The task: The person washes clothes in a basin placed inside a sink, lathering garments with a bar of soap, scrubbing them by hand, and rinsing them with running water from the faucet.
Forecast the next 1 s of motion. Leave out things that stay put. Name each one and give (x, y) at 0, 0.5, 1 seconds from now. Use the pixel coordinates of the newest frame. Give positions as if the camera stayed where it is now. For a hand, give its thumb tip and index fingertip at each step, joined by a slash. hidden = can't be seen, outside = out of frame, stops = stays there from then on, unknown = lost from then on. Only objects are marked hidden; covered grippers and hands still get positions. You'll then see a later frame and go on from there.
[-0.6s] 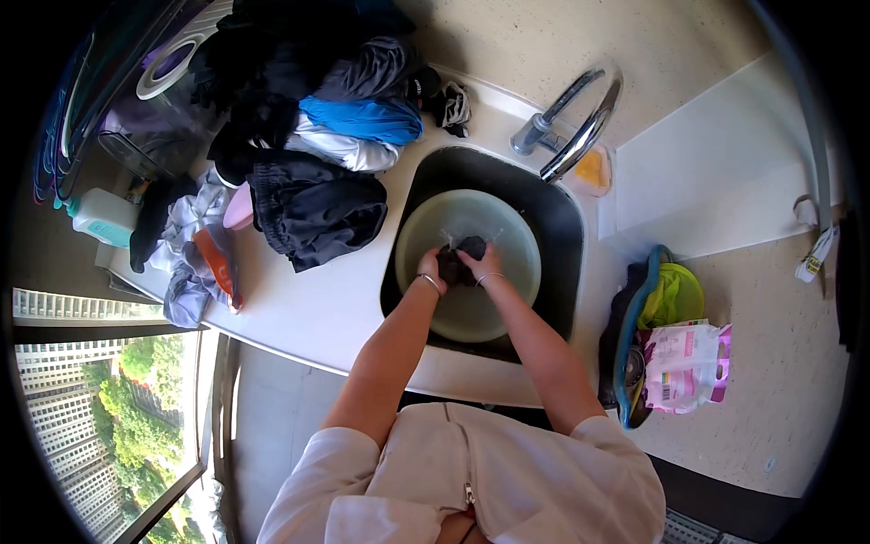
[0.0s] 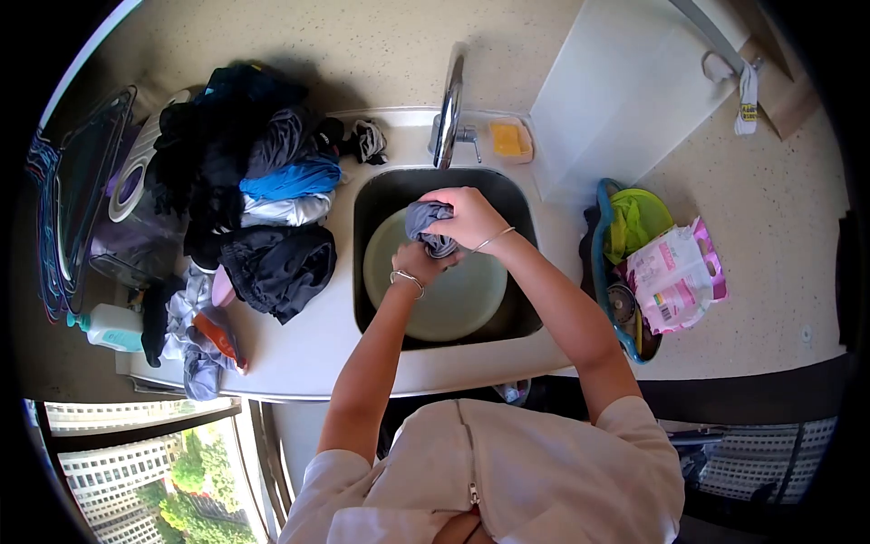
small wet grey garment: (431, 227) (451, 235) (447, 240)
left hand: (459, 265)/(432, 241) (458, 228)/(453, 201) (411, 233)/(417, 228)
right hand: (430, 229)/(426, 202) (477, 231)/(451, 231) (466, 214)/(461, 211)

